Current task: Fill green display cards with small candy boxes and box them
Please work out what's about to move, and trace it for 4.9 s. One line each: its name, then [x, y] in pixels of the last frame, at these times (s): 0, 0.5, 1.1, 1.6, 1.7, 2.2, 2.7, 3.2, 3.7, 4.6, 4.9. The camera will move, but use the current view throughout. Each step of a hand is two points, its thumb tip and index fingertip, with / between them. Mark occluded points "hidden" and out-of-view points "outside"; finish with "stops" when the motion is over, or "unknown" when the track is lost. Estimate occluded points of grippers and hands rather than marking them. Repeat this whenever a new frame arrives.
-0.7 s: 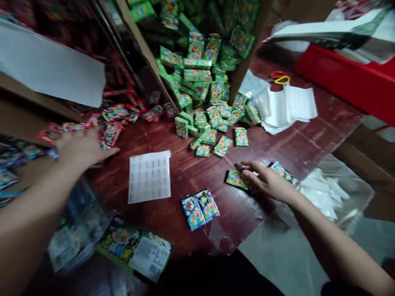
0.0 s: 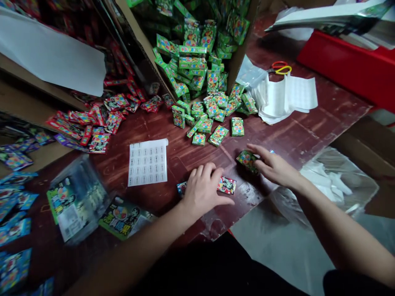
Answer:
blue candy box: [183, 189] [183, 189] [183, 189] [183, 189] [183, 189] [181, 201] [177, 218] hidden hidden hidden hidden
purple candy box: [202, 192] [202, 192] [202, 192] [202, 192] [202, 192] [198, 197] [195, 210] hidden hidden hidden hidden
red candy box: [226, 186] [223, 178] [226, 181] [222, 184] [217, 190] [211, 196] [204, 202] [198, 208] [193, 207] [193, 205] hidden
green candy box: [248, 161] [252, 168] [243, 170] [234, 173] [232, 174] [221, 178] [214, 182] hidden hidden [203, 204] [200, 198]
green display card: [128, 220] [128, 220] [128, 220] [135, 229] [137, 232] [156, 236] [159, 228] [166, 222] [165, 220] [167, 219] [167, 216]
left hand: [232, 201]/[222, 170] [229, 174]/[217, 153] [236, 193]/[223, 170] [129, 241]/[157, 209] [123, 240]/[158, 215] [162, 255]/[158, 216] [167, 245]/[164, 208] [180, 237]/[174, 201] [177, 232]/[172, 199] [181, 233]/[175, 198] [179, 229]/[175, 196]
right hand: [254, 161]/[245, 146] [249, 179]/[252, 151] [245, 163]/[256, 167] [230, 206]/[215, 172] [219, 212]/[201, 181] [195, 212]/[184, 189] [202, 231]/[181, 196] [201, 225]/[182, 197] [197, 228]/[180, 193] [215, 217]/[194, 190] [212, 207]/[194, 186]

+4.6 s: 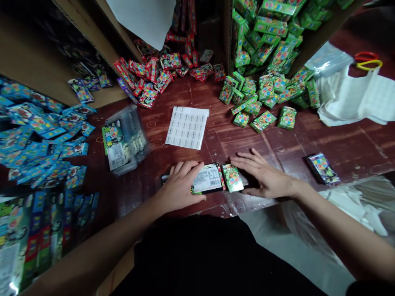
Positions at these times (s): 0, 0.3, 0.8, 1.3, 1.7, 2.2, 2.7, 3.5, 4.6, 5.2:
green candy box: [233, 178] [231, 172] [224, 170] hidden hidden hidden hidden hidden hidden hidden
green display card: [194, 180] [195, 178] [195, 176] [192, 172] [182, 176] [174, 182] [173, 177] [177, 173] [178, 172] [173, 183]
left hand: [203, 196]/[206, 165] [203, 192]/[207, 163] [204, 188]/[205, 161] [197, 158]/[181, 138] [178, 159]/[178, 154] [174, 159]/[176, 158] [175, 162]/[176, 159] [180, 157]/[181, 156] [183, 157]/[185, 157] [187, 165]/[182, 160]
right hand: [240, 193]/[228, 162] [239, 184]/[229, 159] [232, 183]/[220, 159] [208, 151]/[202, 142] [198, 157]/[195, 152] [187, 159]/[187, 158] [190, 157]/[189, 161] [169, 115]/[172, 118] [187, 152]/[185, 112] [191, 160]/[182, 128]

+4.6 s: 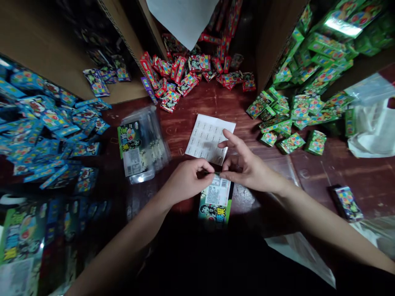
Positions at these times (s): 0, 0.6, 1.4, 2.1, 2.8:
green display card: [216, 200] [216, 213] [239, 191] [230, 223] [230, 225]
left hand: [214, 176]/[214, 175] [223, 190]/[215, 182] [211, 212]/[200, 199] [220, 206]/[220, 185] [219, 194]/[220, 181]
right hand: [223, 176]/[226, 131] [227, 185]/[233, 158] [256, 188]/[300, 166] [231, 203]/[256, 181] [247, 202]/[285, 176]

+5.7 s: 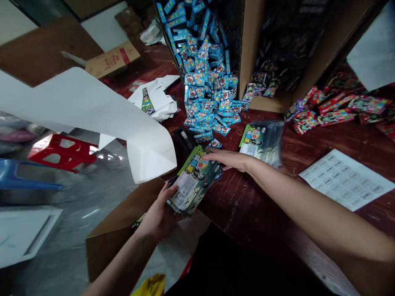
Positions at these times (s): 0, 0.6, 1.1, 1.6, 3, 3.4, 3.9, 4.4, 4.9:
green display card: [194, 179] [233, 207] hidden hidden hidden hidden hidden hidden hidden
stack of filled green display cards: [197, 184] [242, 225] [241, 201] [239, 203] [241, 196] [233, 196] [228, 196] [243, 193] [247, 196]
left hand: [178, 189]/[178, 183] [209, 200]/[221, 209] [202, 185]/[217, 201] unknown
right hand: [203, 157]/[201, 156] [261, 202]/[244, 182] [243, 182]/[235, 179] [270, 178]/[256, 165] [266, 226]/[258, 210] [246, 222]/[241, 178] [244, 215]/[229, 179] [264, 209]/[266, 165] [252, 202]/[235, 171]

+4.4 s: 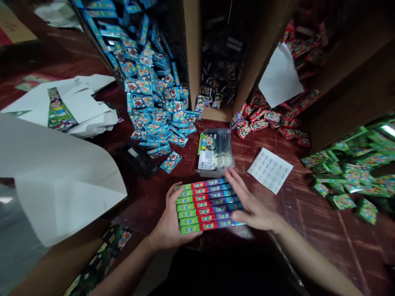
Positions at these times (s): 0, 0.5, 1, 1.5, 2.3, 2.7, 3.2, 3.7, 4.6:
stack of filled green display cards: [210, 206] [214, 207] [51, 216] [85, 191] [75, 181] stops
white display box with lid: [65, 189] [67, 192] [96, 197] [96, 196] [70, 191] stops
green display card: hidden hidden hidden hidden [214, 155] [233, 199] [250, 206] [225, 204] hidden
left hand: [200, 233]/[182, 187] [128, 225]/[114, 202] [133, 225]/[139, 208] [132, 219]/[138, 208] [197, 175]/[198, 174] [256, 196]/[256, 189] [275, 206]/[266, 199] [202, 166]/[199, 157] [228, 100]/[232, 80]
right hand: [231, 217]/[225, 173] [219, 211]/[199, 186] [61, 235]/outside [89, 214]/[49, 194] [226, 189]/[220, 174] [265, 188]/[263, 174] [289, 203]/[282, 190] [234, 181]/[234, 178] [255, 116]/[259, 103]

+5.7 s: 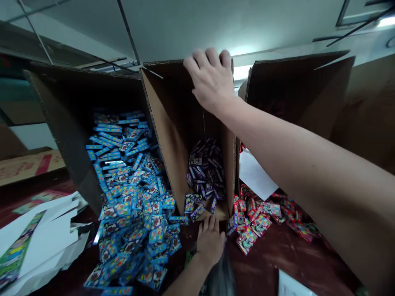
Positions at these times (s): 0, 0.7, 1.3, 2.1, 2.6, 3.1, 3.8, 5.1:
cardboard carton of purple candy boxes: [197, 140] [194, 146] [203, 139] [208, 162] stops
handful of purple candy boxes: hidden hidden hidden [204, 179] [263, 247] outside outside outside
left hand: [223, 233]/[219, 220] [220, 236]/[218, 221] [222, 244]/[218, 236] outside outside unknown

